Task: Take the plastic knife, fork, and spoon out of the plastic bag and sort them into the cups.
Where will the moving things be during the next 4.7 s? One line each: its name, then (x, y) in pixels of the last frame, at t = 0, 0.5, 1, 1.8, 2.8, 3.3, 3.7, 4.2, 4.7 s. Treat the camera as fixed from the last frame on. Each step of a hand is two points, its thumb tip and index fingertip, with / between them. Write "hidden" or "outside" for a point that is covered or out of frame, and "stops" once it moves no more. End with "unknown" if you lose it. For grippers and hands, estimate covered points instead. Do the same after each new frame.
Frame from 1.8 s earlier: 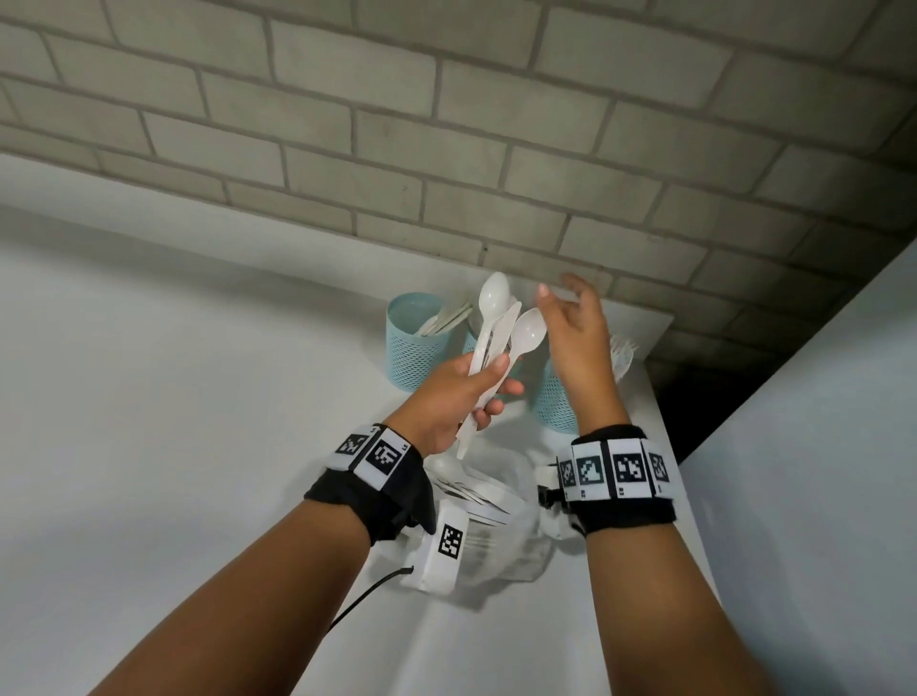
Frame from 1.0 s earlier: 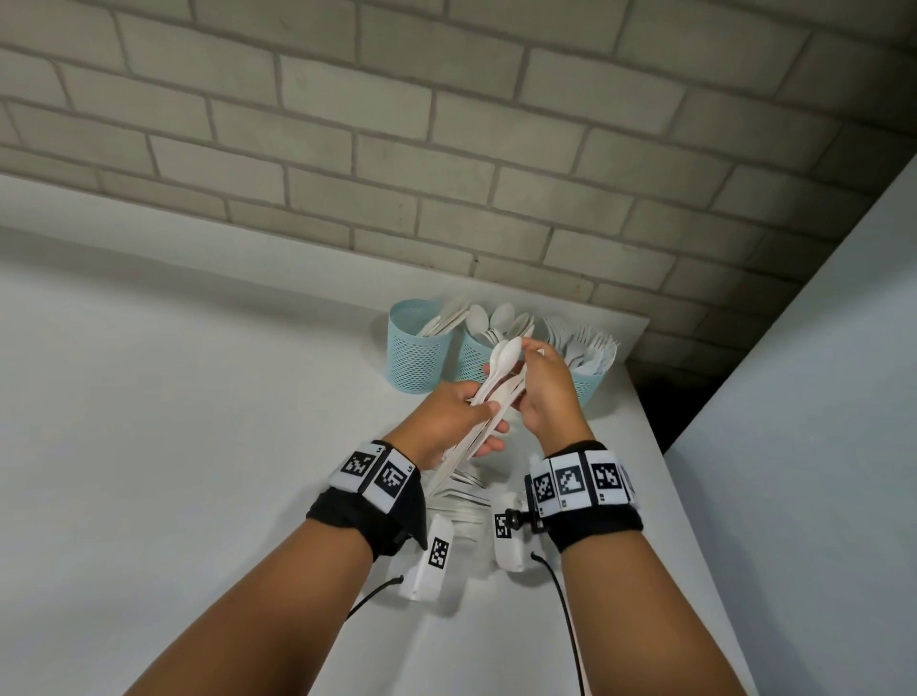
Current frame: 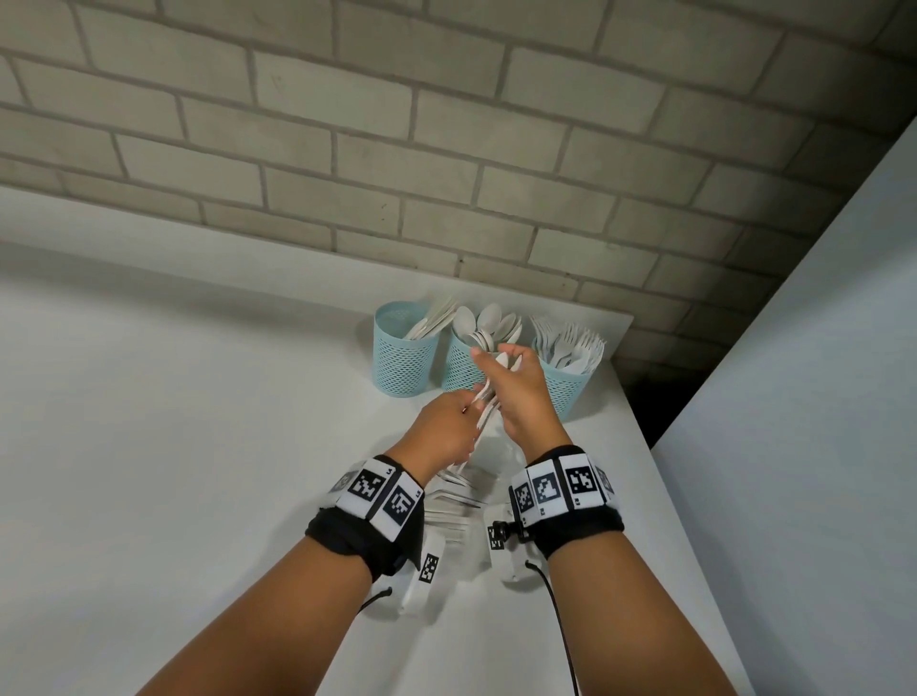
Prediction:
pair of white plastic spoons: (490, 395) (513, 350) (496, 333) hidden hidden hidden hidden hidden hidden
white plastic knife: hidden (457, 385) (435, 377) (450, 344) hidden hidden hidden hidden hidden
bunch of white plastic cutlery, mostly spoons: hidden hidden hidden hidden hidden hidden hidden (436, 461) (466, 433)
left hand: (481, 396)/(493, 408) (453, 380)/(469, 387) (437, 362)/(444, 355) (450, 347)/(463, 349) (406, 440)/(423, 430) (403, 435)/(432, 424) (410, 435)/(439, 417) (408, 427)/(436, 409) (415, 426)/(435, 410)
right hand: (474, 348)/(494, 348) (568, 301)/(560, 282) (519, 276)/(512, 280) (434, 290)/(432, 310) (447, 344)/(428, 364) (460, 465)/(456, 457) (446, 486)/(456, 434) (447, 482)/(460, 466) (467, 461)/(466, 443)

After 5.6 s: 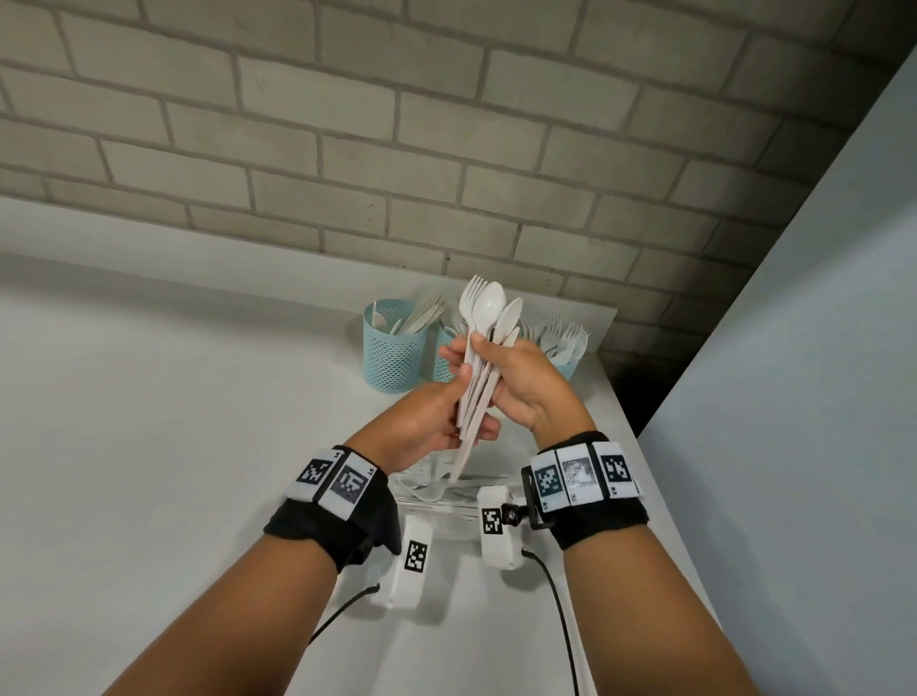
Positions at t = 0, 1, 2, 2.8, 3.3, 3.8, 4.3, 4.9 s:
bunch of white plastic cutlery, mostly spoons: (479, 366) (458, 369) (431, 360) (385, 333) (430, 338) (463, 361) (472, 378) (473, 378)
white plastic knife: hidden (477, 401) (523, 329) hidden hidden (403, 310) stops
white plastic fork: (468, 330) (436, 355) (415, 353) (359, 332) (402, 331) (438, 346) (444, 363) (446, 361)
left hand: (470, 365)/(502, 398) (477, 402)/(488, 394) (422, 366)/(440, 365) (379, 340)/(393, 343) (419, 342)/(437, 348) (446, 358)/(471, 376) (451, 378)/(475, 392) (451, 367)/(470, 404)
right hand: (470, 336)/(456, 341) (485, 327)/(452, 349) (535, 301)/(528, 290) (423, 281)/(407, 271) (429, 311)/(430, 313) (475, 334)/(452, 346) (497, 349)/(493, 346) (463, 357)/(458, 358)

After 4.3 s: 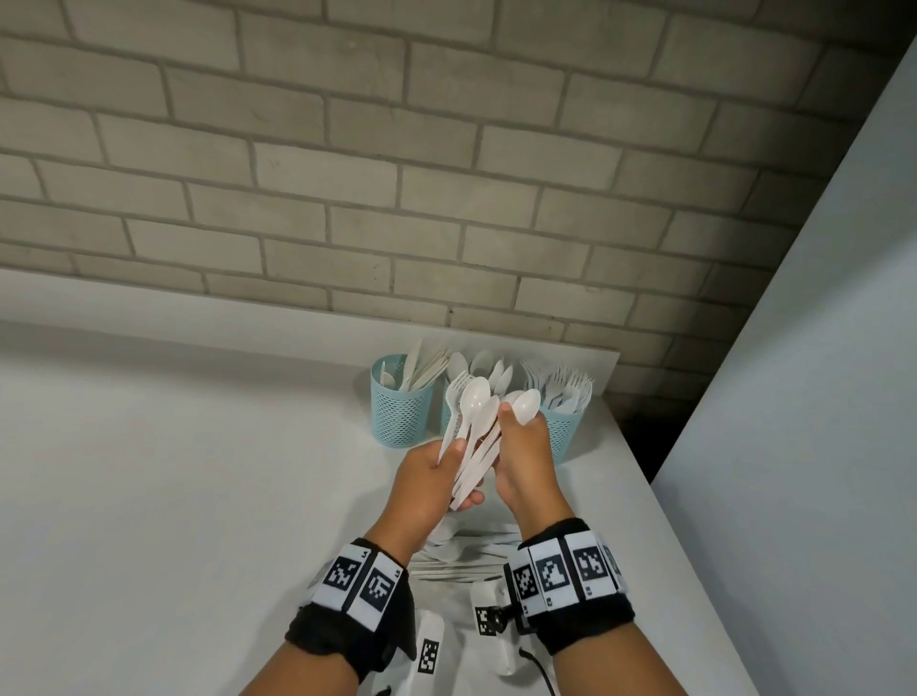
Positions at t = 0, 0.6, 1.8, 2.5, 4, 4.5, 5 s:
bunch of white plastic cutlery, mostly spoons: (480, 433) (480, 434) (489, 412) (482, 418) (462, 382) hidden hidden
white plastic fork: (451, 420) (453, 418) (437, 421) (436, 422) (426, 414) (460, 411) (566, 389)
left hand: (459, 435)/(483, 449) (459, 424)/(479, 461) (446, 426)/(465, 452) (446, 430)/(466, 450) (420, 418)/(451, 446) (447, 401)/(479, 439) (463, 462)/(442, 469)
right hand: (503, 403)/(499, 399) (470, 412)/(465, 414) (514, 345)/(539, 333) (517, 345)/(511, 322) (470, 345)/(471, 358) (447, 371)/(446, 367) (606, 352)/(593, 334)

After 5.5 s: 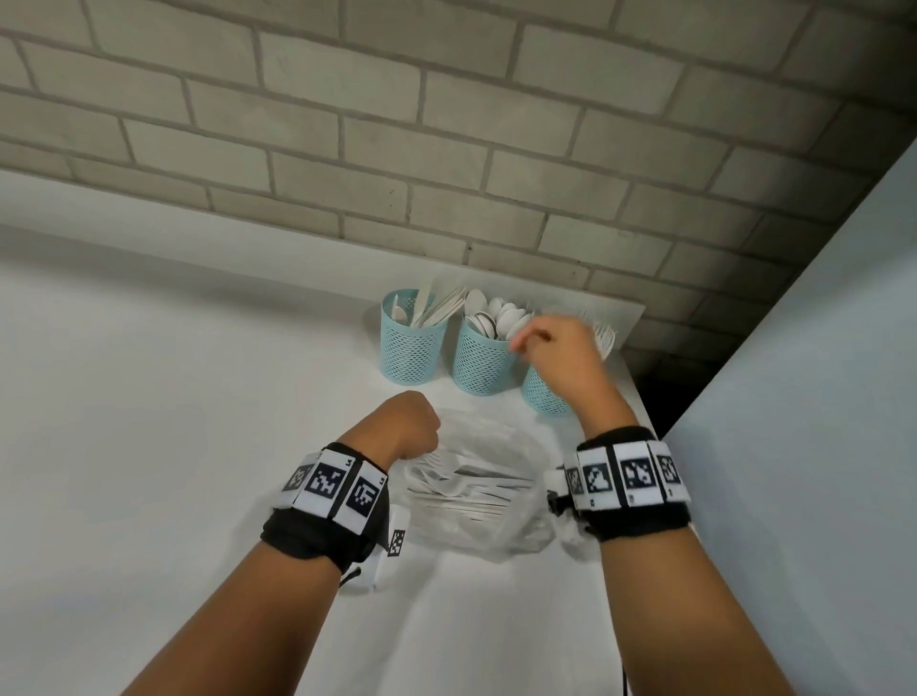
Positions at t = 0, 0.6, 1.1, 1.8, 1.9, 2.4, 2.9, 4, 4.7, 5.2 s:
clear plastic bag of cutlery: (473, 491) (453, 505) (459, 512) (454, 506) (452, 503) (451, 493) (476, 506) stops
bunch of white plastic forks: hidden hidden hidden hidden (438, 468) (450, 429) (514, 340) (478, 380) (488, 386) (491, 399)
left hand: (426, 432)/(434, 428) (406, 437)/(439, 417) (416, 443)/(449, 418) (412, 438)/(445, 408) (406, 436)/(440, 404) (399, 437)/(429, 403) (490, 392)/(504, 369) (477, 389)/(491, 408) (470, 376)/(493, 427) (478, 384)/(485, 447)
right hand: (533, 337)/(506, 344) (451, 472)/(457, 470) (445, 487)/(464, 490) (437, 482)/(452, 475) (446, 478)/(454, 470) (461, 447)/(456, 439) (497, 330)/(478, 337) (494, 377)/(483, 362) (498, 353)/(509, 335) (484, 363)/(498, 352)

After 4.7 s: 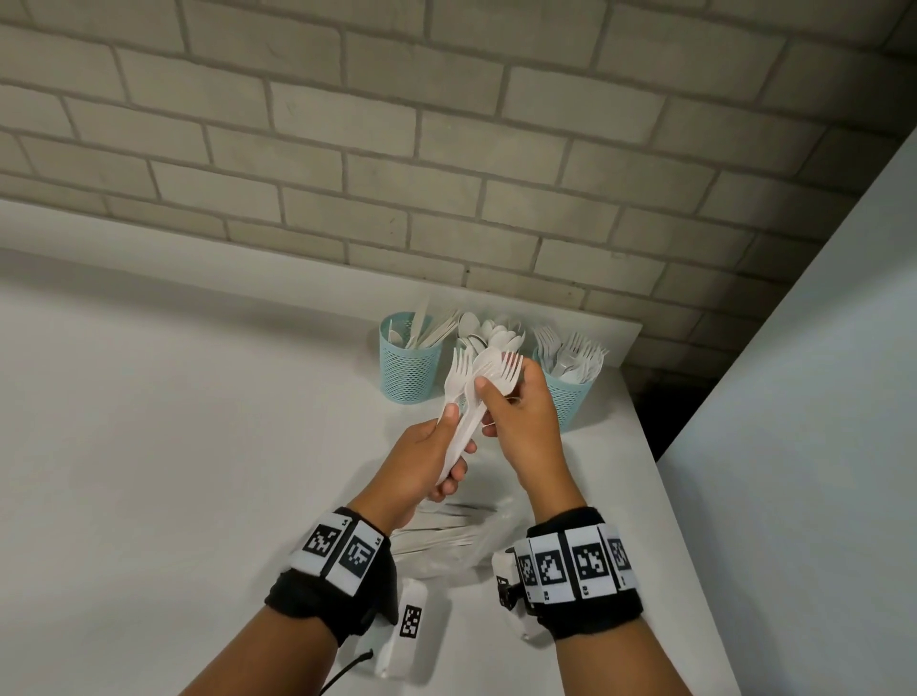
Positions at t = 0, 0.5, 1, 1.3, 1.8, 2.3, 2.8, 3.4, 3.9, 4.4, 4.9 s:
bunch of white plastic forks: (471, 408) (474, 420) (500, 415) (505, 433) (492, 424) (506, 403) (515, 390) (596, 320) (552, 364) hidden hidden
white plastic spoon: hidden hidden hidden hidden hidden (471, 380) (479, 378) (508, 356) (502, 364) (482, 353) (514, 317)
white plastic knife: hidden hidden (448, 412) (452, 411) (459, 395) (456, 387) (465, 390) (497, 359) (488, 358) (470, 348) (448, 349)
left hand: (454, 398)/(476, 446) (462, 405)/(469, 466) (459, 417)/(468, 449) (462, 429)/(463, 442) (461, 401)/(469, 432) (459, 397)/(473, 407) (470, 400)/(482, 414) (503, 374)/(505, 385) (490, 362)/(513, 377) (466, 351)/(497, 374) (449, 347)/(477, 367)
right hand: (481, 376)/(493, 359) (468, 385)/(482, 374) (524, 377)/(524, 371) (485, 369)/(496, 379) (482, 388)/(475, 386) (529, 361)/(527, 353) (519, 353)/(521, 346) (627, 261)/(616, 273) (557, 331)/(549, 326) (490, 290)/(491, 288) (562, 264)/(553, 241)

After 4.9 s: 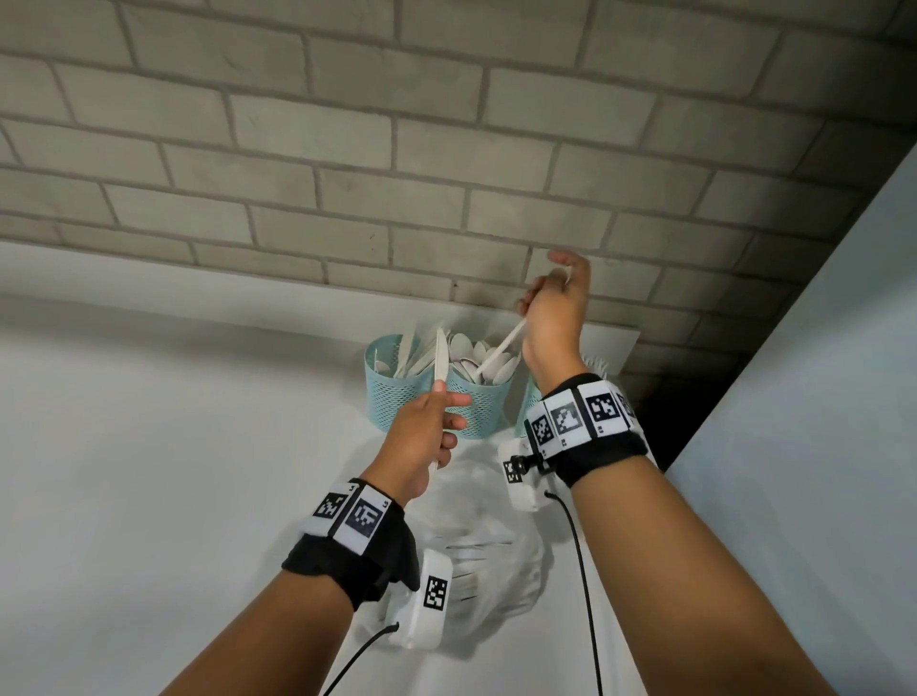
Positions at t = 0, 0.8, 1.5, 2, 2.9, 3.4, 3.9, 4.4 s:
clear plastic bag of cutlery: (480, 552) (480, 552) (480, 552) (480, 552) (444, 558) (440, 556) (445, 546) (453, 547)
white plastic knife: (440, 380) (436, 391) (428, 311) hidden hidden hidden hidden hidden
bunch of white plastic forks and knives: hidden hidden hidden hidden hidden hidden (448, 497) (472, 459)
left hand: (441, 378)/(472, 398) (433, 378)/(466, 391) (435, 437)/(412, 448) (383, 509)/(410, 490) (418, 490)/(441, 467) (404, 486)/(435, 466) (383, 481)/(413, 468) (401, 479)/(428, 452)
right hand: (558, 280)/(548, 258) (473, 322)/(468, 322) (464, 272)/(453, 259) (414, 340)/(402, 320) (442, 586)/(449, 546) (441, 562)/(459, 547) (477, 532)/(476, 522) (469, 483)/(473, 482)

